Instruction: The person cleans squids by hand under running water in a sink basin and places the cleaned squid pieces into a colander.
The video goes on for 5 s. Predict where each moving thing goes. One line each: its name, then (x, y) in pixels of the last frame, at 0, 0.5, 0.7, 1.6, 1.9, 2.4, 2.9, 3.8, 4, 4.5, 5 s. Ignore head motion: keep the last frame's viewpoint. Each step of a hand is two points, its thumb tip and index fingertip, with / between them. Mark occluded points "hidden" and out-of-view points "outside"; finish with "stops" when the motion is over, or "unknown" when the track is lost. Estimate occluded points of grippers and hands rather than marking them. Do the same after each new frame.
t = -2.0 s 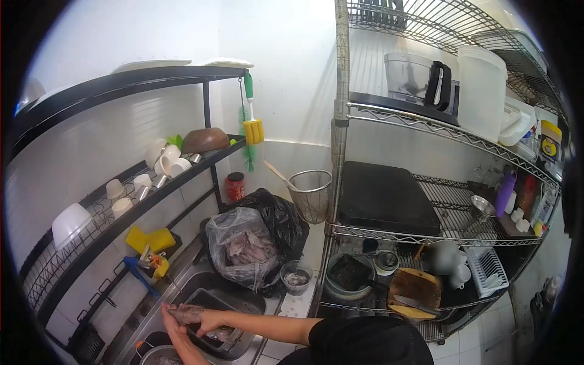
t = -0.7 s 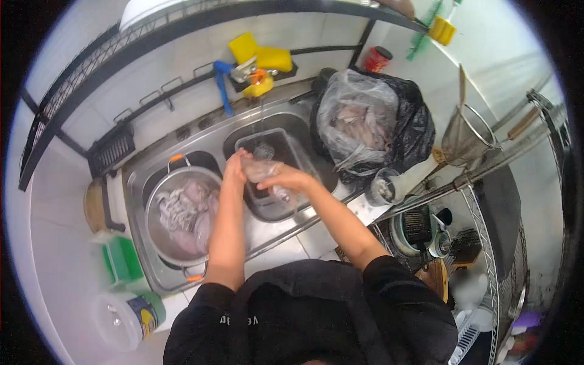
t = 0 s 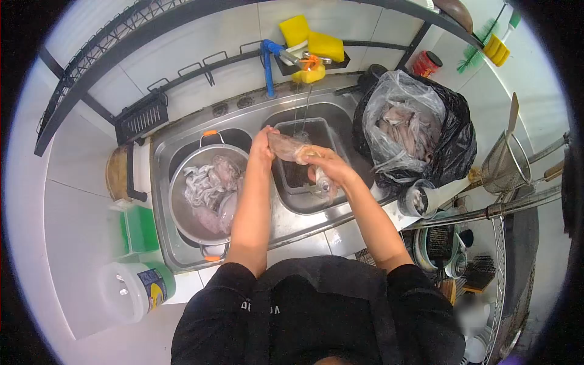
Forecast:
pinkish squid body tube: (287, 147) (280, 143) (275, 142) (253, 119) stops
white squid head with tentacles: (324, 182) (328, 175) (334, 170) (362, 142) (369, 147) (378, 153) (432, 171) (428, 179) (429, 183) (429, 180) (433, 177)
left hand: (270, 125)/(270, 128) (267, 129)/(267, 129) (264, 128)/(265, 128) (224, 120)/(233, 116) (236, 114)/(226, 114) (250, 108)/(228, 111) (429, 183)/(426, 179) (429, 186)/(433, 172) (432, 186)/(432, 172) (429, 182)/(429, 167) (436, 186)/(436, 168)
right hand: (305, 158)/(301, 154) (303, 156)/(300, 158) (301, 154)/(298, 156) (334, 120)/(327, 124) (346, 122)/(338, 125) (370, 120)/(362, 123) (455, 160)/(446, 154) (432, 196)/(431, 188) (434, 197)/(437, 192) stops

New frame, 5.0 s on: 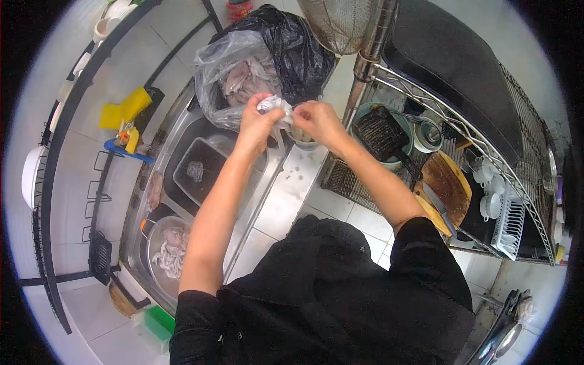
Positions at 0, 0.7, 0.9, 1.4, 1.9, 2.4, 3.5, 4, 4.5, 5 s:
white squid head with tentacles: (274, 108) (260, 95) (281, 94) (261, 88) (216, 88) (182, 167) (200, 178) (198, 174) (223, 185) (189, 180)
left hand: (283, 112)/(272, 96) (268, 98)/(257, 84) (288, 101)/(279, 83) (270, 90)/(257, 78) (218, 87)/(207, 82) (182, 162)/(182, 166) (201, 182)/(192, 179) (191, 171)/(191, 170) (206, 175)/(209, 175) (185, 176)/(189, 172)
right hand: (294, 119)/(297, 116) (311, 120)/(312, 117) (298, 119)/(294, 118) (299, 110)/(302, 119) (293, 116)/(292, 118) (202, 165)/(205, 170) (196, 155)/(198, 158) (195, 173)/(197, 175) (216, 177)/(220, 169) (189, 166)/(187, 165)

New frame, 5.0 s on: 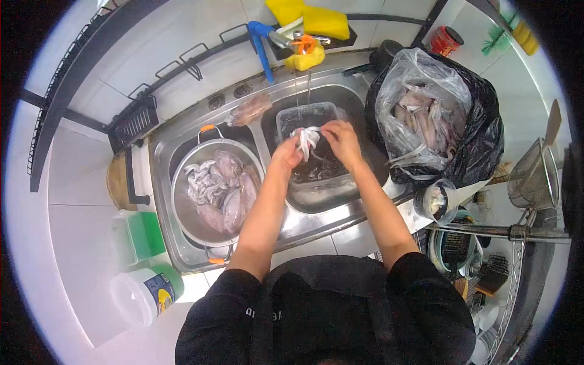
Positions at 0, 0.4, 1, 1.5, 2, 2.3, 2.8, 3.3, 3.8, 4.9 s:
white squid head with tentacles: (308, 140) (308, 145) (310, 148) (314, 147) (311, 140) (315, 138) (316, 140) (314, 141) (316, 140) (315, 151)
left hand: (301, 130)/(308, 130) (307, 135)/(314, 132) (310, 140)/(314, 143) (312, 135)/(318, 141) (313, 134)/(310, 132) (318, 133)/(307, 128) (319, 134)/(312, 130) (319, 133)/(314, 131) (321, 135)/(312, 128) (315, 140)/(320, 143)
right hand: (326, 133)/(325, 129) (321, 143)/(319, 137) (321, 150)/(323, 145) (330, 147)/(329, 144) (323, 145)/(320, 148) (331, 141)/(326, 145) (330, 142)/(327, 144) (332, 145)/(327, 146) (330, 145)/(325, 147) (330, 154)/(326, 146)

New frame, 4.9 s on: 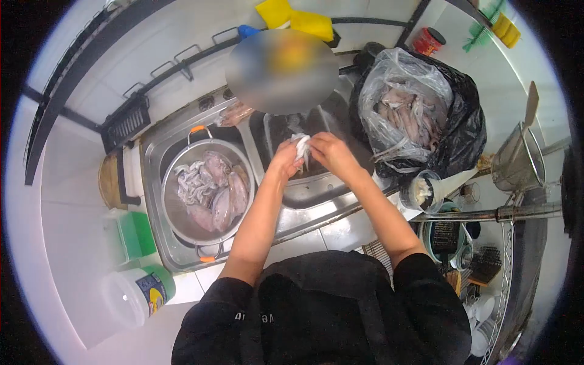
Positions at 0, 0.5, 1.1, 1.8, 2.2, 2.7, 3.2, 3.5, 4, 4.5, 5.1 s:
white squid head with tentacles: (301, 146) (300, 150) (299, 148) (299, 145) (299, 145) (299, 143) (297, 141) (296, 141) (298, 143) (300, 143) (287, 145)
left hand: (302, 136)/(306, 140) (302, 141)/(307, 144) (298, 139)/(305, 140) (299, 135)/(304, 135) (302, 134)/(303, 133) (305, 133)/(301, 133) (300, 131)/(294, 130) (301, 132)/(293, 130) (303, 134)/(296, 134) (299, 131)/(299, 130) (279, 135)/(285, 137)
right hand: (315, 148)/(312, 141) (313, 151)/(310, 143) (310, 149)/(311, 142) (317, 149)/(316, 141) (308, 156)/(310, 150) (311, 146)/(311, 140) (310, 149)/(313, 144) (308, 149)/(310, 144) (309, 153)/(311, 147) (310, 149)/(312, 143) (312, 159)/(316, 156)

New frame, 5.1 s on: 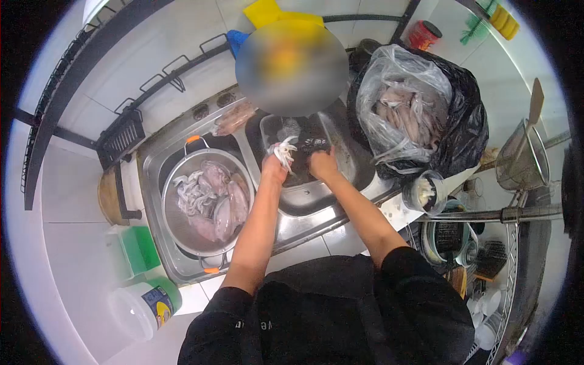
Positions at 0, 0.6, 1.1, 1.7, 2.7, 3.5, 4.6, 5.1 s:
white squid head with tentacles: (285, 151) (288, 148) (288, 149) (288, 143) (289, 139) (293, 142) (226, 125) (173, 175)
left hand: (276, 142)/(282, 143) (283, 139)/(279, 140) (285, 140)/(282, 141) (293, 146)/(284, 141) (285, 124)/(290, 128) (285, 143)/(279, 147) (202, 96)/(214, 98) (165, 169)/(169, 164)
right hand: (311, 164)/(315, 161) (298, 149)/(296, 150) (303, 151)/(298, 151) (300, 144)/(302, 138) (306, 158)/(305, 155) (301, 128)/(298, 133) (311, 161)/(312, 162) (241, 117)/(248, 105)

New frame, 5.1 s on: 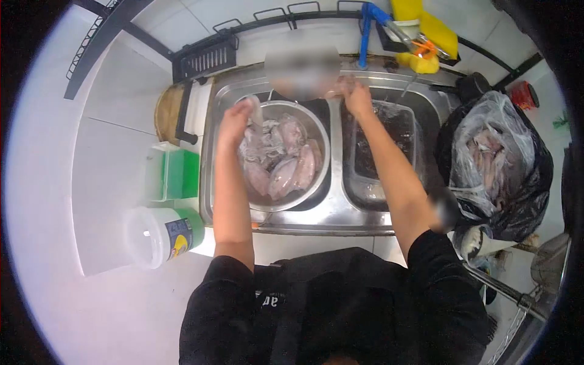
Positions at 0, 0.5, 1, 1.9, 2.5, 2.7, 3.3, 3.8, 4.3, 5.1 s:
pinkish squid body tube: (334, 89) (339, 92) (386, 143) (386, 134) (390, 128) (387, 128) (393, 128) (383, 130) (379, 125) (275, 120)
white squid head with tentacles: (254, 115) (253, 133) hidden hidden hidden hidden hidden hidden hidden hidden
left hand: (248, 106)/(253, 102) (318, 99)/(316, 90) (380, 137)/(374, 134) (367, 117)/(372, 120) (357, 107)/(370, 109) (355, 106)/(370, 108) (366, 106)/(376, 109) (370, 116)/(377, 122) (371, 105)/(362, 104) (356, 127)/(355, 122)
right hand: (343, 88)/(353, 80) (352, 92)/(360, 89) (392, 134)/(405, 132) (387, 143)/(382, 142) (414, 150)/(415, 144) (407, 142)/(406, 137) (399, 135)/(397, 135) (387, 139)/(388, 136) (387, 129)/(381, 127) (375, 170)/(380, 166)

